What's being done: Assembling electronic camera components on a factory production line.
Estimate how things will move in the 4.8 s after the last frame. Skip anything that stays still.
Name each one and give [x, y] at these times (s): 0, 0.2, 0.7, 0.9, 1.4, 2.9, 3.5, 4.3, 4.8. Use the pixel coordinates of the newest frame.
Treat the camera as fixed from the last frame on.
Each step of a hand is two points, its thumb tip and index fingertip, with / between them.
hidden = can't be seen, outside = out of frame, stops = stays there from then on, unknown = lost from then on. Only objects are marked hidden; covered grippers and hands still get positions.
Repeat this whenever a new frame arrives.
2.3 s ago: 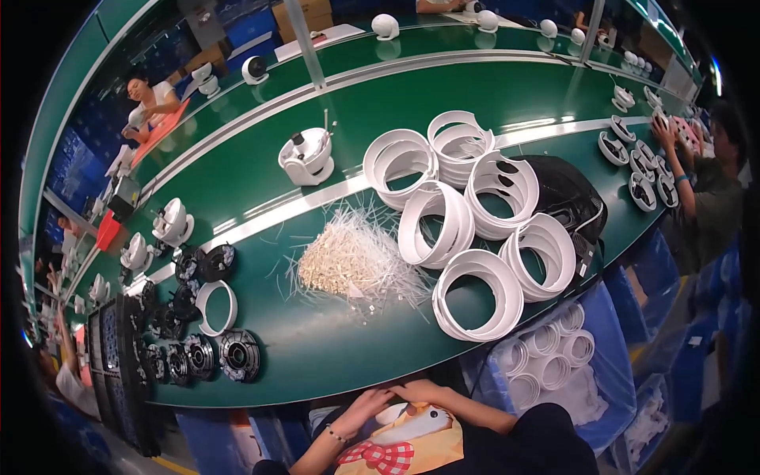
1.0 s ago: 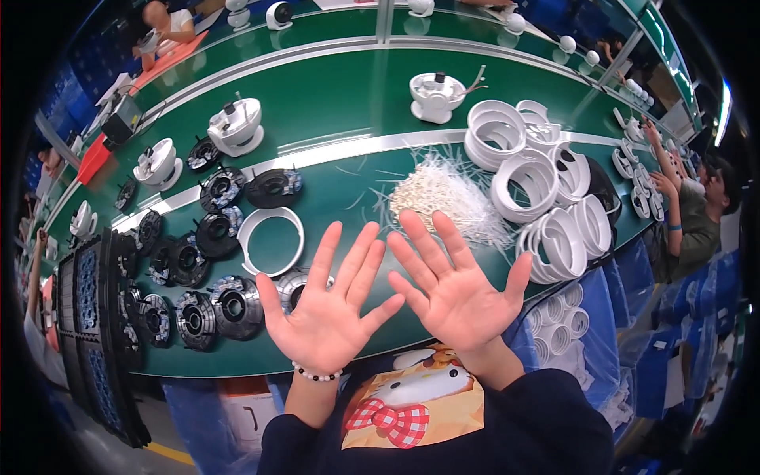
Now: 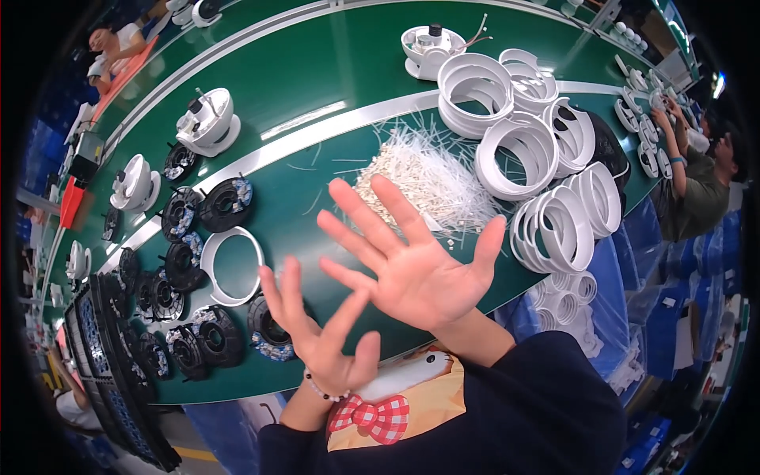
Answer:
black disc with blue circuit board: [179, 162] [179, 162] [179, 162] [179, 162] [179, 162] [285, 228] [217, 352] [274, 260] [275, 272]
white plastic ring housing: [232, 266] [232, 266] [232, 266] [232, 266] [232, 266] hidden [234, 263] [360, 298] [331, 283]
left hand: [376, 331]/[360, 286] [435, 318]/[423, 277] [311, 291]/[334, 234] [277, 288]/[283, 262] [201, 143]/[196, 133] [244, 232]/[235, 205] [191, 384]/[171, 370] [215, 322]/[200, 303] [226, 307]/[207, 283]

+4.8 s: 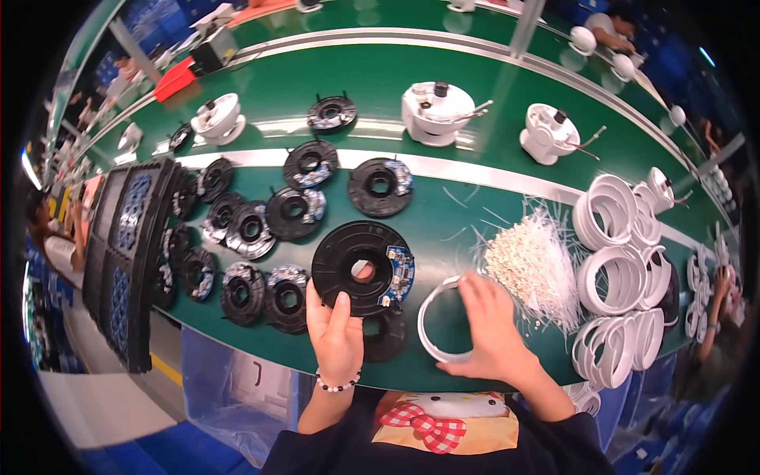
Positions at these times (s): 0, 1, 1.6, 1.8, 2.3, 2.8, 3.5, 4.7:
black disc with blue circuit board: [363, 268] [451, 316] [456, 312] [457, 312] [453, 312] [454, 303] [392, 103] [507, 116]
white plastic ring housing: [452, 319] [464, 317] [463, 314] [465, 312] [454, 313] [455, 308] [393, 102] [508, 116]
black disc with blue circuit board: [331, 114] [331, 114] [331, 114] [331, 114] [331, 114] [331, 114] [331, 114] [495, 148]
white plastic ring housing: hidden hidden hidden hidden hidden [624, 348] [640, 346] [467, 339]
left hand: [345, 292]/[331, 258] [390, 289]/[438, 277] [390, 287]/[442, 277] [389, 288]/[441, 276] [374, 283]/[441, 269] [427, 331]/[436, 247] [333, 86]/[342, 91] [472, 141]/[454, 117]
right hand: [450, 359]/[470, 281] [431, 377]/[486, 276] [427, 372]/[483, 278] [437, 370]/[484, 268] [434, 366]/[468, 272] [411, 359]/[495, 272] [613, 371]/[632, 368] [439, 384]/[433, 322]

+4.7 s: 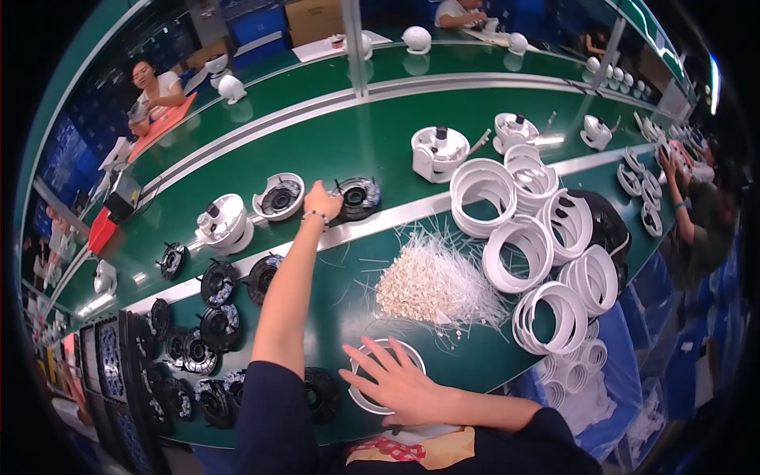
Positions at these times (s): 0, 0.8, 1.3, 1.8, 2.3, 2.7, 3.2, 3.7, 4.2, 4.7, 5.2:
black disc with blue circuit board: [355, 198] [295, 335] [331, 336] [343, 352] [345, 360] [336, 354] [185, 258] [220, 239] stops
white plastic ring housing: [387, 375] [359, 338] [369, 326] [353, 347] [347, 362] [338, 358] [187, 256] [220, 239] stops
black disc with blue circuit board: [172, 259] [172, 259] [172, 259] [172, 259] [172, 259] [172, 259] [172, 259] [172, 259] [258, 216] [249, 231] [276, 322]
white plastic ring housing: hidden hidden hidden hidden hidden [534, 323] [534, 323] [560, 321] [466, 364] [411, 373] [388, 369]
left hand: [344, 197]/[323, 183] [296, 349]/[280, 328] [327, 363]/[311, 323] [304, 348]/[334, 325] [284, 356]/[340, 327] [310, 372]/[327, 312] [160, 261]/[173, 249] [170, 234]/[158, 236] [258, 221]/[246, 198] [253, 234]/[251, 229] [266, 320]/[268, 306]
right hand: [389, 419]/[350, 372] [370, 399]/[392, 276] [367, 386]/[398, 276] [364, 402]/[361, 299] [379, 401]/[337, 318] [354, 401]/[342, 313] [501, 356]/[517, 333] [535, 355]/[548, 344] [459, 417]/[468, 407] [364, 387]/[363, 352] [400, 403]/[380, 332]

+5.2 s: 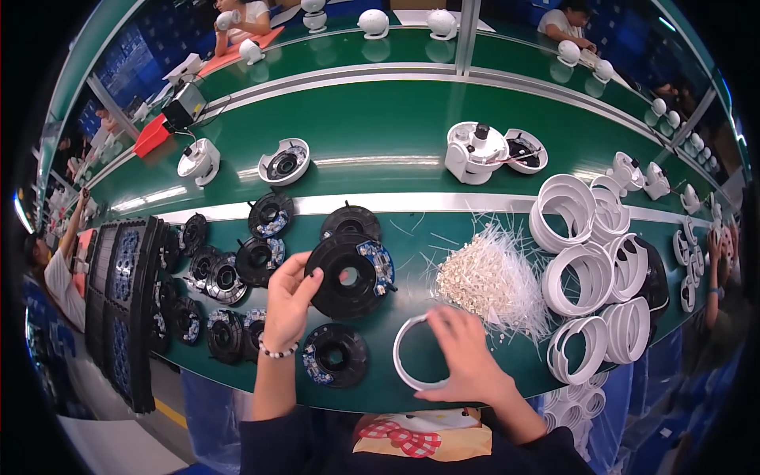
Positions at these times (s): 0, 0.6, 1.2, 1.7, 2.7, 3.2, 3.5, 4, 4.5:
black disc with blue circuit board: [349, 275] [402, 333] [409, 360] [421, 373] [457, 174] [507, 162] stops
white plastic ring housing: [427, 351] [414, 327] [425, 348] [420, 368] [460, 175] [508, 162] stops
black disc with blue circuit board: [350, 226] [350, 226] [350, 226] [350, 226] [350, 226] [350, 226] [350, 226] [357, 254] [339, 261]
white plastic ring housing: hidden [581, 347] [581, 347] [581, 347] [581, 347] [583, 346] [574, 375] [430, 353] [413, 349]
left hand: [318, 268]/[324, 254] [361, 304]/[407, 294] [386, 301]/[433, 308] [383, 311]/[449, 327] [423, 147]/[433, 154] [448, 133]/[419, 118] [350, 208]/[355, 186] [341, 248]/[328, 224] [331, 256]/[323, 238]
right hand: [425, 388]/[432, 311] [398, 379]/[454, 277] [418, 372]/[445, 304] [417, 403]/[444, 306] [555, 373]/[577, 363] [557, 376]/[564, 373] [548, 408]/[556, 411] [410, 396]/[401, 351] [416, 385]/[408, 318]

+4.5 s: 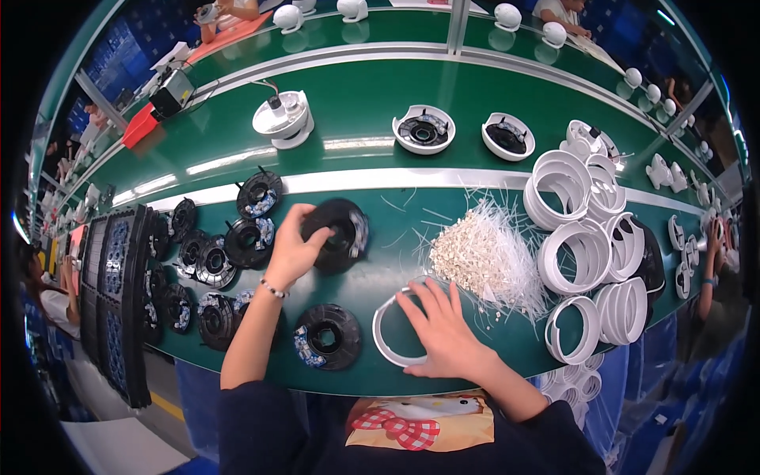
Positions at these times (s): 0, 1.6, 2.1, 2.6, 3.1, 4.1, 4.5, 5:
black disc with blue circuit board: [334, 236] [396, 287] [286, 140] [323, 136] stops
white plastic ring housing: [410, 327] [396, 290] [287, 141] [323, 136] stops
black disc with blue circuit board: [327, 337] [327, 337] [327, 337] [327, 337] [345, 309] [412, 297] [402, 313] [405, 300]
white plastic ring housing: [574, 329] [574, 329] [574, 329] [575, 337] [439, 340] [431, 292] [413, 315] [410, 304]
left hand: [325, 231]/[317, 213] [359, 288]/[394, 264] [261, 131]/[276, 133] [286, 162]/[286, 144] [335, 302]/[328, 277] [395, 332]/[382, 288] [353, 286]/[399, 284] [356, 279]/[406, 274]
right hand: [412, 365]/[404, 294] [379, 343]/[434, 245] [563, 347]/[579, 331] [556, 353]/[561, 352] [414, 382]/[425, 375] [407, 347]/[469, 257] [392, 372]/[431, 278] [397, 359]/[424, 267]

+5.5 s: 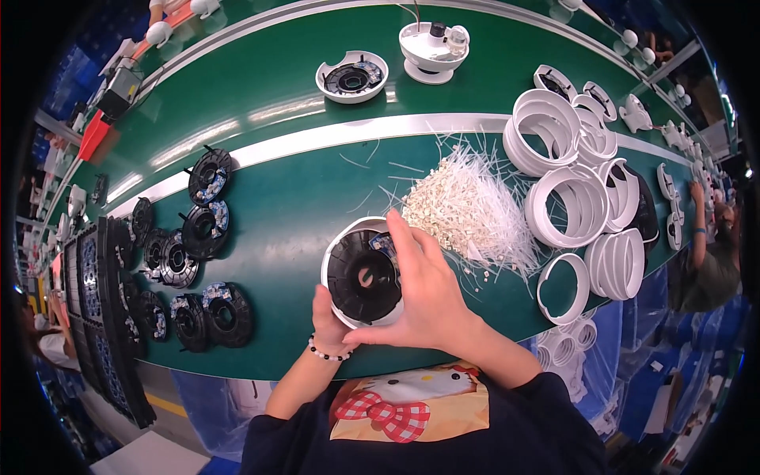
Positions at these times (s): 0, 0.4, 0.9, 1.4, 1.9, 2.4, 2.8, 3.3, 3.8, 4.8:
black disc with blue circuit board: [365, 275] [352, 271] [339, 198] [278, 93] stops
white plastic ring housing: [367, 274] [355, 267] [342, 197] [278, 93] stops
black disc with blue circuit board: [210, 176] [210, 176] [210, 176] [210, 176] [213, 169] [278, 211] [351, 223] [358, 246] [354, 248] [363, 267]
white plastic ring housing: [563, 289] [563, 289] [563, 289] [563, 288] [417, 296] [388, 311] [401, 247] [368, 256] [360, 257] [368, 266]
left hand: [308, 281]/[362, 245] [327, 289]/[355, 251] [293, 180]/[324, 176] [241, 107]/[234, 99] [206, 165]/[195, 135] [259, 217]/[246, 197] [347, 250]/[317, 215] [306, 234]/[358, 222] [315, 243]/[350, 230] [319, 237]/[363, 230]
right hand: [356, 333]/[398, 217] [336, 319]/[396, 221] [450, 323]/[492, 277] [546, 318]/[552, 312] [423, 354]/[428, 347] [387, 355]/[352, 285] [389, 283]/[436, 190] [354, 310]/[404, 208] [379, 303]/[368, 223] [365, 324]/[401, 216]

